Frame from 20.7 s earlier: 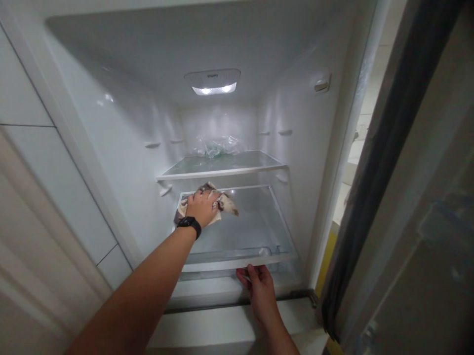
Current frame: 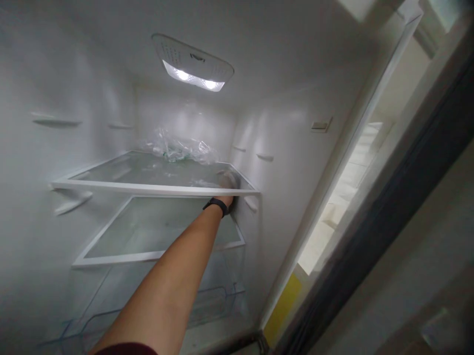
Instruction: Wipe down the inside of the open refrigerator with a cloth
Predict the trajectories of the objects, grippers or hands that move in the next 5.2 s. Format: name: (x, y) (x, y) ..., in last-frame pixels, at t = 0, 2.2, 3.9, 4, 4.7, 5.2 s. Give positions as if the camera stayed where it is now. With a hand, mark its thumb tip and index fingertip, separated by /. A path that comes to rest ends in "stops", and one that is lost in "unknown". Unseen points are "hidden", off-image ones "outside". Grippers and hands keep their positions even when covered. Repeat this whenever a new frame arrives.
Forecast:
gray and cream cloth: hidden (242, 213) (205, 338) (202, 219) (124, 150) (128, 147)

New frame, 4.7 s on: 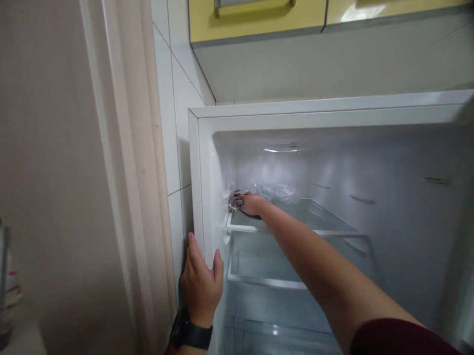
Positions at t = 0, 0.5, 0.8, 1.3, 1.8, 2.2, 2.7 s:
gray and cream cloth: (239, 203) (238, 199) (239, 229) (238, 202) (238, 197) (242, 229) (245, 198)
right hand: (237, 206)/(236, 196) (235, 205)/(237, 200) (244, 231)/(235, 223) (235, 207)/(236, 202) (236, 203)/(238, 198) (245, 232)/(235, 224) (245, 201)/(242, 195)

